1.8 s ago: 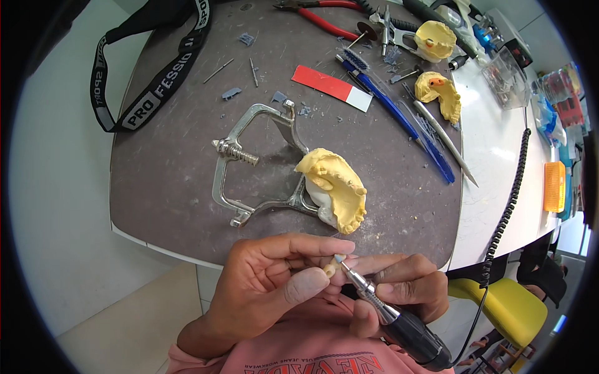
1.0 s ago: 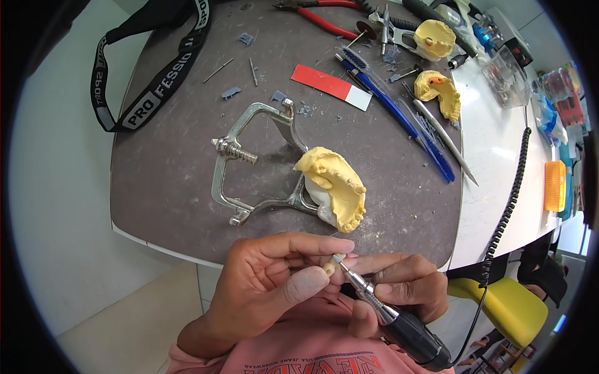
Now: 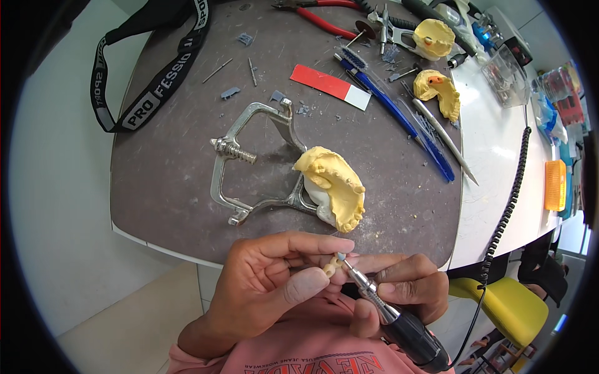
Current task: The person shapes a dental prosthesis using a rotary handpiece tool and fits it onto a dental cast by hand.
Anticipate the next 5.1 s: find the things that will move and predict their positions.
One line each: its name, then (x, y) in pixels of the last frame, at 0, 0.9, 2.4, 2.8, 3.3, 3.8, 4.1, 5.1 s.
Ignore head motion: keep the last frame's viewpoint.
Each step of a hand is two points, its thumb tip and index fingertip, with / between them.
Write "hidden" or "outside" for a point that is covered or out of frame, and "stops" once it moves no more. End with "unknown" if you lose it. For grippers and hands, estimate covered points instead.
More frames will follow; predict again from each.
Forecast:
black and silver rotary handpiece: (398, 322) (398, 322) (398, 320) (397, 323) (399, 325) (437, 308) (522, 245) (496, 141)
small tooth-coloured dental bridge: (332, 264) (329, 264) (328, 264) (327, 264) (329, 263) (331, 258) (308, 279) (227, 39)
left hand: (323, 276)/(342, 238) (321, 280)/(343, 238) (322, 280)/(341, 240) (321, 280)/(340, 239) (321, 278)/(341, 238) (326, 271)/(338, 237) (303, 284)/(301, 272) (224, 22)/(239, 14)
right hand: (345, 302)/(379, 287) (345, 311)/(378, 292) (347, 309)/(380, 288) (343, 311)/(377, 292) (345, 313)/(379, 292) (393, 292)/(427, 269) (497, 240)/(482, 239) (325, 230)/(355, 164)

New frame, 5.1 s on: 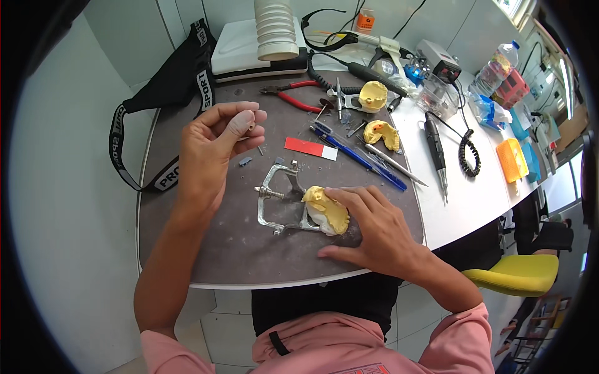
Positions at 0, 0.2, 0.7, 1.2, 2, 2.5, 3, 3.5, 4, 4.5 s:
small tooth-coloured dental bridge: (251, 126) (246, 129) (279, 167) (282, 171) (283, 175) stops
yellow dental cast with white base on metal articulator: (324, 210) (321, 202) (296, 176) stops
left hand: (250, 115)/(255, 109) (244, 124)/(252, 118) (277, 166)/(280, 159) (280, 172)/(279, 166) (280, 177)/(280, 171) stops
right hand: (327, 242)/(337, 194) (336, 224)/(337, 179) (311, 181)/(306, 153) (310, 185)/(305, 156) (310, 189)/(304, 156) (312, 190)/(305, 158) stops

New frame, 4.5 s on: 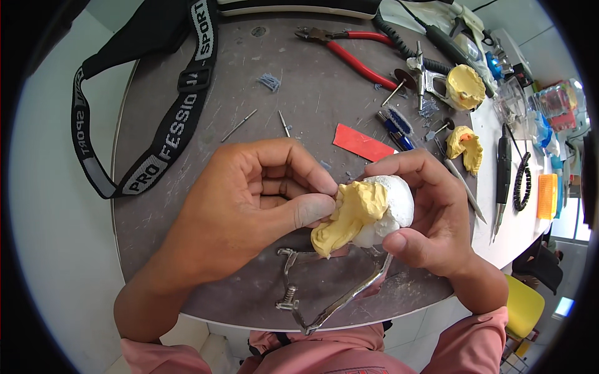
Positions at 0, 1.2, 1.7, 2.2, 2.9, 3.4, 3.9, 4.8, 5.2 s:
small tooth-coloured dental bridge: (335, 203) (343, 198) (342, 195) (341, 196) (341, 201) (341, 210) (339, 214) (340, 215) (344, 213)
yellow dental cast with white base on metal articulator: (361, 215) (366, 215) (365, 215) (365, 215) (366, 215) (365, 225) (362, 232) (363, 231) (369, 230)
left hand: (331, 208)/(323, 188) (333, 207)/(327, 190) (333, 208)/(327, 190) (332, 209)/(327, 189) (330, 208)/(325, 189) (328, 217)/(324, 207) (326, 224)/(326, 209) (331, 228)/(326, 209) (335, 225)/(328, 210)
right hand: (385, 245)/(375, 165) (387, 247)/(380, 162) (384, 245)/(376, 164) (385, 247)/(377, 162) (387, 248)/(378, 161) (398, 241)/(379, 175) (385, 265)/(373, 186) (390, 261)/(375, 180) (398, 251)/(380, 177)

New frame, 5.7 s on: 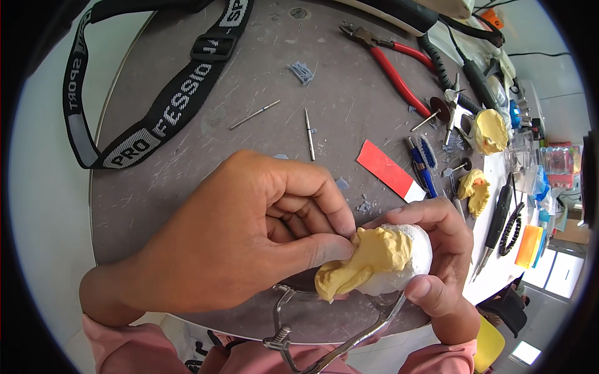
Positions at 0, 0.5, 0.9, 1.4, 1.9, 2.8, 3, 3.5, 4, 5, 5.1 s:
small tooth-coloured dental bridge: (356, 240) (355, 239) (362, 238) (360, 238) (367, 248) (363, 238) (363, 238) (361, 236) (374, 244) (405, 261) (410, 261)
yellow dental cast with white base on metal articulator: (374, 261) (374, 259) (382, 260) (382, 260) (384, 267) (382, 260) (382, 260) (380, 259) (398, 265) (380, 262) (384, 262)
right hand: (402, 291)/(394, 208) (417, 293)/(397, 210) (425, 277)/(401, 203) (422, 270)/(398, 203) (409, 298)/(409, 215) (412, 287)/(405, 202) (413, 285)/(406, 200) (410, 285)/(404, 201) (434, 288)/(413, 210) (439, 283)/(450, 260) (429, 282)/(439, 262)

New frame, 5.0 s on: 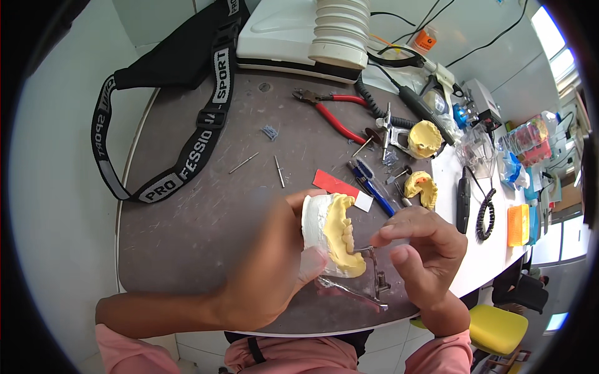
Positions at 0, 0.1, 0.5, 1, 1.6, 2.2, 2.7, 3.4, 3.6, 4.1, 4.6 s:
small tooth-coloured dental bridge: (348, 235) (349, 233) (358, 245) (363, 249) (364, 249) (354, 242) (351, 245) (357, 255) (356, 257) (361, 259) (362, 259)
yellow dental cast with white base on metal articulator: (330, 237) (331, 235) (337, 243) (338, 247) (337, 251) (335, 245) (334, 246) (333, 253) stops
left hand: (325, 253)/(320, 196) (333, 261)/(317, 196) (349, 285)/(314, 206) (351, 307)/(311, 213) (351, 321)/(308, 217) (354, 290)/(307, 213) (350, 299)/(309, 209) (345, 311)/(310, 215) (346, 317)/(310, 217) (343, 312)/(313, 221) (340, 308)/(311, 223)
right hand: (386, 251)/(386, 231) (377, 252)/(377, 234) (367, 255)/(368, 240) (366, 261)/(369, 247) (366, 262)/(369, 248) (364, 254)/(357, 240) (363, 258)/(357, 244) (364, 266)/(368, 256) (366, 267)/(367, 260) (365, 268)/(371, 260) (365, 266)/(373, 258)

